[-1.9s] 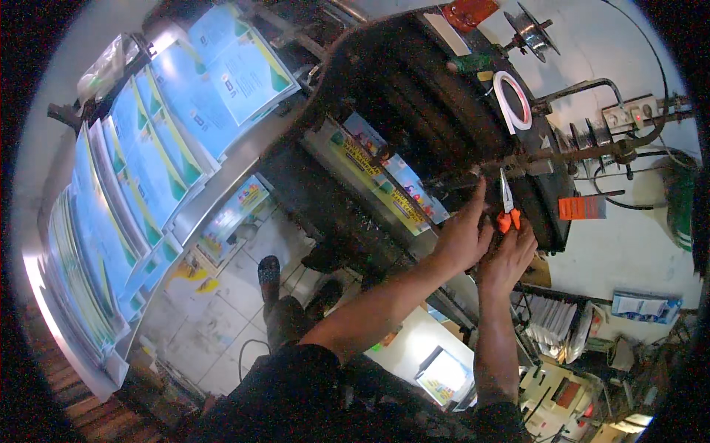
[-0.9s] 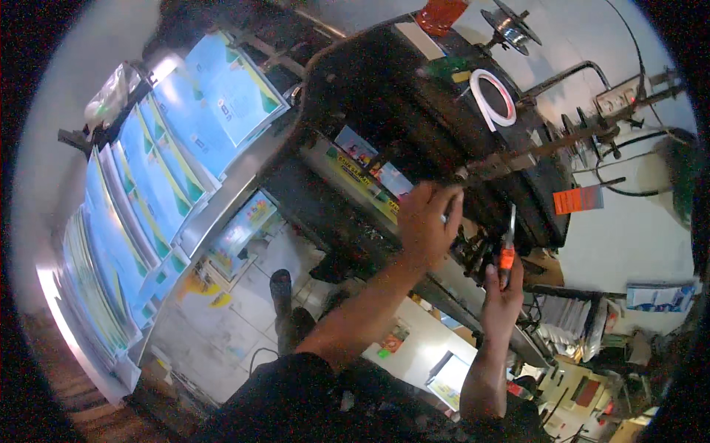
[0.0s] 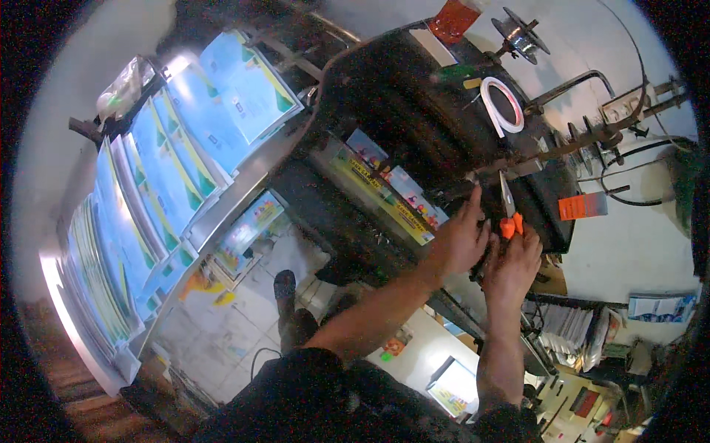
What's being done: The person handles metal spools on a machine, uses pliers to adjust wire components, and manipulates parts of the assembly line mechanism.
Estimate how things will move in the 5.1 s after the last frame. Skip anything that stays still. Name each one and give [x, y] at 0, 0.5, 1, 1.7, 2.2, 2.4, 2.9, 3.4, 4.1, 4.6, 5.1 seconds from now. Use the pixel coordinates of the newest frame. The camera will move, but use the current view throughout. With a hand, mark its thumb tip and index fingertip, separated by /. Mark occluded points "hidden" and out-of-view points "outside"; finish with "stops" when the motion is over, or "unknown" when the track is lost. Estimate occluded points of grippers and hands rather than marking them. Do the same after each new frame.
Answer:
orange-handled needle-nose pliers: [510, 216] [516, 218] [513, 217] [509, 218] [516, 221] [519, 222] [523, 222] [504, 220] [501, 230] [503, 260] [497, 290]
left hand: [486, 226]/[474, 189] [488, 223]/[475, 188] [483, 230]/[474, 196] [484, 223]/[472, 190] [480, 223]/[469, 189] [479, 218]/[468, 180] [476, 212]/[473, 179] [476, 203]/[476, 173] [467, 213]/[473, 187] [469, 208]/[476, 189] [471, 207]/[477, 192]
right hand: [495, 237]/[514, 230] [504, 241]/[521, 231] [502, 242]/[519, 231] [499, 245]/[514, 229] [504, 243]/[519, 228] [506, 241]/[523, 228] [513, 245]/[528, 232] [498, 247]/[509, 227] [492, 261]/[496, 233] [494, 277]/[504, 258] [488, 309]/[499, 290]

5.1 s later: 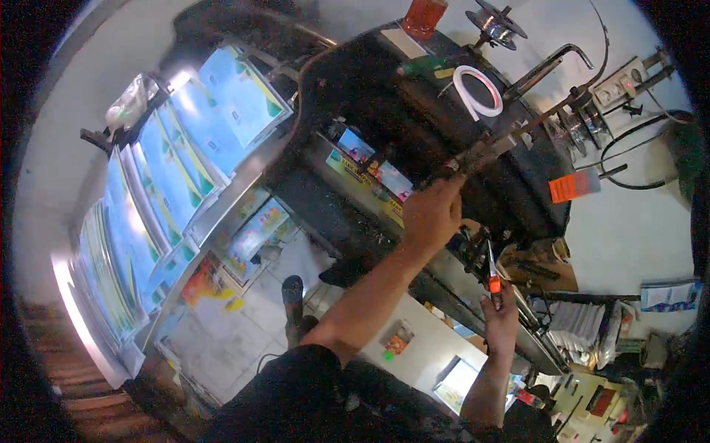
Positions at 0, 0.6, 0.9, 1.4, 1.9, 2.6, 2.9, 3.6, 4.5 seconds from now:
orange-handled needle-nose pliers: [494, 279] [488, 283] [485, 284] [487, 286] [487, 285] [467, 317] [459, 330] [446, 344] [438, 358]
left hand: [456, 194]/[460, 178] [450, 194]/[447, 176] [467, 171]/[468, 155] [463, 181]/[474, 155] [449, 186]/[458, 160] [453, 167]/[453, 151] [440, 167]/[434, 157] [431, 171]/[428, 160] [434, 186]/[432, 174]
right hand: [485, 299]/[495, 280] [480, 304]/[488, 287] [478, 301]/[484, 285] [476, 303]/[485, 287] [477, 302]/[483, 290] [455, 334]/[467, 315] [448, 346]/[457, 330] [432, 359]/[443, 350] [429, 365]/[436, 357]

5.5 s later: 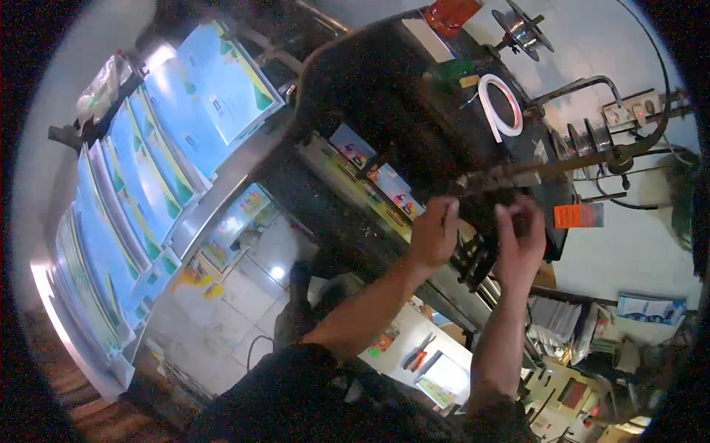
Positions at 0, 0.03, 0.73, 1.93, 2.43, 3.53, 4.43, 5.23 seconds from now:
left hand: [453, 209]/[451, 202] [456, 208]/[454, 202] [459, 198]/[465, 202] [467, 193]/[467, 201] [466, 192]/[467, 197] [467, 195]/[471, 199] [465, 192]/[476, 198] [455, 203]/[459, 205]
right hand: [498, 217]/[512, 214] [499, 202]/[515, 201] [492, 183]/[517, 187] [487, 190]/[507, 194] [487, 189]/[503, 196] [488, 191]/[503, 198] [486, 190]/[503, 198] [490, 241]/[501, 245]

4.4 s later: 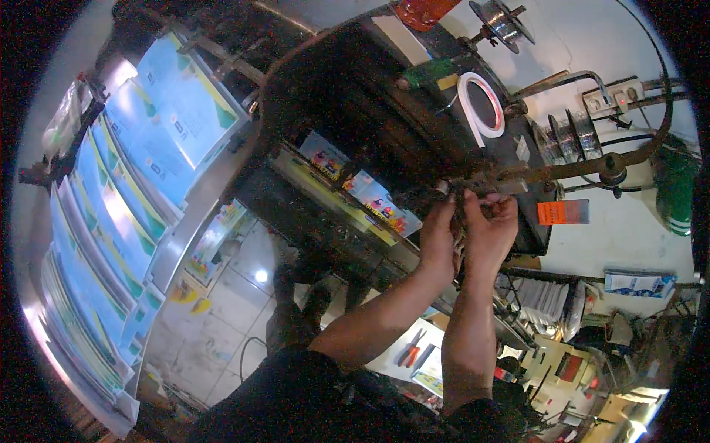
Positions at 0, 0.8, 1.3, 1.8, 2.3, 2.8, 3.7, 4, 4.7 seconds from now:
orange-handled needle-nose pliers: [412, 350] [412, 350] [412, 350] [412, 350] [413, 349] [452, 336] [431, 231] [428, 230] [423, 237]
left hand: [446, 194]/[458, 199] [436, 205]/[440, 207] [425, 207]/[423, 201] [403, 197]/[391, 192] [399, 202]/[389, 197] [401, 222]/[398, 207] [286, 299]/[288, 290] [359, 245]/[359, 235] [390, 208]/[390, 200]
right hand: [469, 193]/[486, 199] [475, 248]/[487, 251] [495, 399]/[505, 394] [404, 356]/[426, 352] [401, 356]/[414, 347] [439, 343]/[450, 330] [429, 244]/[444, 236] [428, 245]/[440, 228] [433, 253]/[434, 238]

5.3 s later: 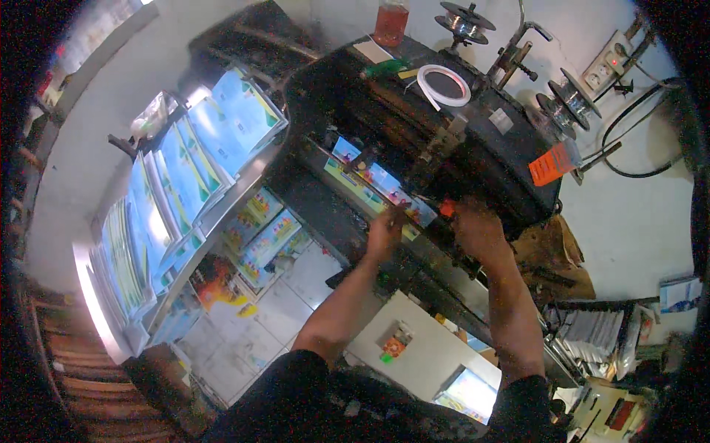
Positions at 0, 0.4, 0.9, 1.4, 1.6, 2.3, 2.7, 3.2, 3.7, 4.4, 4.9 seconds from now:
orange-handled needle-nose pliers: [444, 206] [429, 198] [426, 192] [422, 199] [420, 211] [441, 204] [435, 202] [435, 208] [436, 210] [436, 202] [437, 202]
left hand: [403, 216]/[405, 206] [398, 230]/[402, 218] [392, 229]/[396, 217] [375, 228]/[377, 215] [358, 276]/[351, 268] [350, 292]/[341, 283] [338, 309]/[329, 297] [338, 300]/[333, 288] [420, 234]/[408, 192] [421, 223]/[405, 186] [416, 235]/[398, 198]
right hand: [457, 224]/[457, 207] [441, 218]/[441, 200] [432, 209]/[437, 193] [439, 205]/[440, 195] [439, 217]/[431, 205] [449, 227]/[449, 218] [430, 216]/[443, 205] [436, 218]/[445, 206] [438, 220]/[448, 209] [437, 216]/[446, 207] [444, 215]/[450, 203]

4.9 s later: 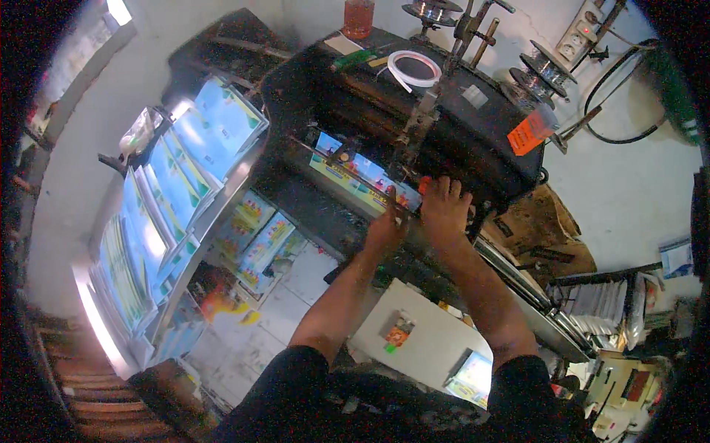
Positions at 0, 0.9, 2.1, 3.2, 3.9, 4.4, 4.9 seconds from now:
orange-handled needle-nose pliers: [423, 184] [410, 184] [425, 193] [464, 324] [451, 343] [434, 277] [413, 192]
left hand: [406, 221]/[385, 186] [381, 246]/[368, 215] [403, 235]/[389, 198] [405, 213]/[395, 178] [373, 160]/[388, 144] [370, 164]/[385, 151] [373, 165]/[386, 150]
right hand: [431, 197]/[437, 185] [416, 201]/[420, 188] [432, 209]/[437, 188] [458, 335]/[467, 326] [442, 352]/[451, 349] [428, 291]/[439, 284] [411, 211]/[425, 200]

